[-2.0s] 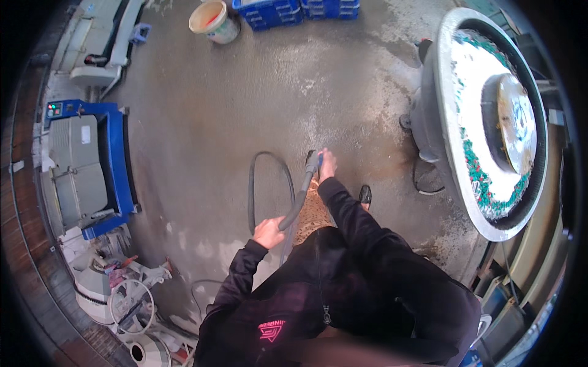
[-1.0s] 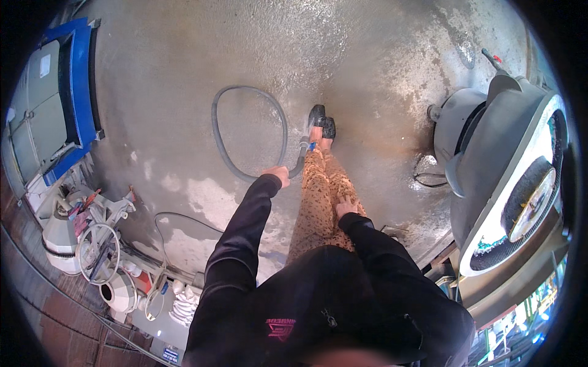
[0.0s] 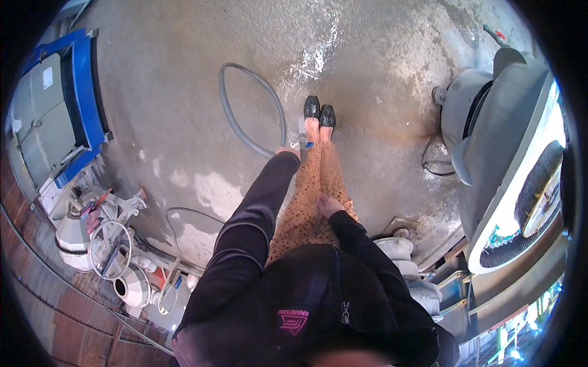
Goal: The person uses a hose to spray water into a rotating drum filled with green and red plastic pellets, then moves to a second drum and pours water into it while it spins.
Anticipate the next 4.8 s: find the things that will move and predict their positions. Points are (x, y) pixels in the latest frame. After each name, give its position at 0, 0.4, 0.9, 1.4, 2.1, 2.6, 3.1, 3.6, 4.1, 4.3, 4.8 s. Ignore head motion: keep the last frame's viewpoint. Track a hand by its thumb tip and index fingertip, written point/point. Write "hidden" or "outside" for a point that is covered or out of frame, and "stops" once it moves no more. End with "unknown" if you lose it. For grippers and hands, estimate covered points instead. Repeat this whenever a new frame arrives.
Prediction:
grey water hose with blue-handled nozzle: (270, 154) (275, 154) (289, 148) (293, 145) (296, 141) (280, 141) (287, 142) (283, 129) (286, 129) (278, 126) (285, 121)
left hand: (295, 163)/(292, 159) (297, 160)/(295, 161) (307, 156)/(306, 156) (313, 151)/(310, 151) (316, 149)/(314, 149) (300, 146)/(299, 148) (303, 151)/(301, 151) (305, 134)/(302, 135) (306, 137)/(302, 137) (300, 133)/(297, 133) (306, 127)/(304, 127)
right hand: (318, 201)/(321, 200) (313, 214)/(316, 209) (314, 211)/(314, 206) (324, 208)/(319, 205) (311, 208)/(312, 207) (292, 207)/(296, 206) (301, 208)/(305, 208) (316, 211)/(325, 212) (317, 207)/(326, 209) (319, 206)/(328, 205) (334, 205)/(344, 208)

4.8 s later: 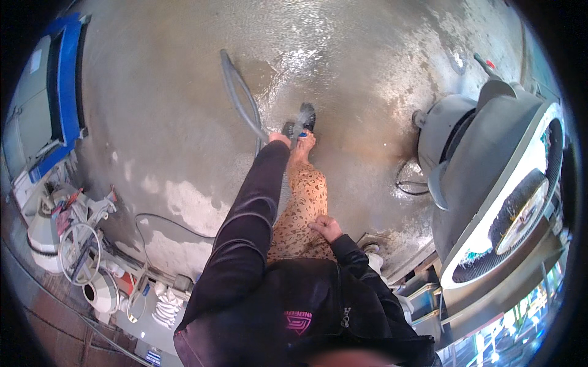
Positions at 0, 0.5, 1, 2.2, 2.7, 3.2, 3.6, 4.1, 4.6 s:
grey water hose with blue-handled nozzle: (264, 137) (272, 141) (271, 131) (259, 110) (241, 92) (266, 63) (220, 57) (142, 29) (94, 59)
left hand: (285, 144)/(283, 144) (285, 151)/(280, 151) (280, 140)/(279, 141) (280, 103)/(279, 105) (252, 60)/(252, 63) (229, 60)/(231, 51) (148, 50)/(153, 39) (72, 28)/(76, 23) unknown
right hand: (309, 225)/(319, 229) (297, 221)/(300, 217) (298, 206)/(303, 207) (317, 179)/(322, 174) (424, 62)/(424, 47) outside outside outside (49, 67)/(50, 67)

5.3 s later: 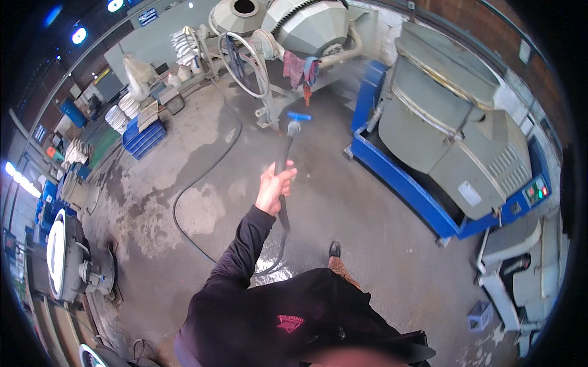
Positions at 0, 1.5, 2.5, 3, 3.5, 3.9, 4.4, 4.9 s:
grey water hose with blue-handled nozzle: (281, 165) (276, 83) stops
left hand: (295, 172)/(291, 165) (295, 34)/(294, 35) (338, 84)/(340, 87) (412, 169)/(411, 172) (438, 215)/(434, 213) (493, 291)/(493, 294) (509, 268)/(509, 264) (518, 254)/(518, 248)
right hand: (395, 330)/(388, 333) (381, 139)/(382, 142) (289, 217)/(284, 219) (397, 280)/(413, 290) (384, 334)/(376, 338) outside unknown

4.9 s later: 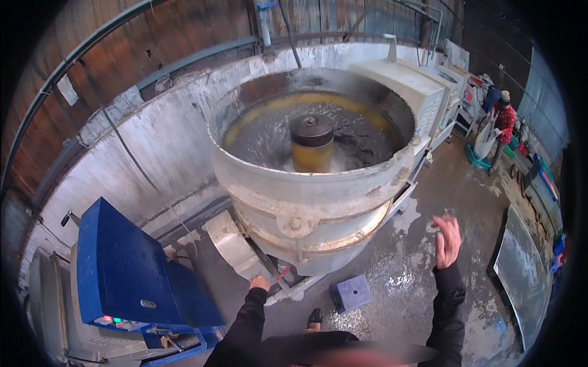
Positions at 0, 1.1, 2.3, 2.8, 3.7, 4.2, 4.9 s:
left hand: (270, 280)/(261, 274) (280, 297)/(273, 296) (270, 289)/(263, 292) (205, 260)/(209, 263) (223, 194)/(211, 190) (215, 193)/(203, 184) (223, 186)/(208, 180)
right hand: (438, 234)/(437, 219) (381, 160)/(378, 152) (381, 160)/(377, 156) (376, 149)/(369, 136) (321, 8)/(311, 12) (281, 11)/(274, 17) (295, 8)/(296, 9)

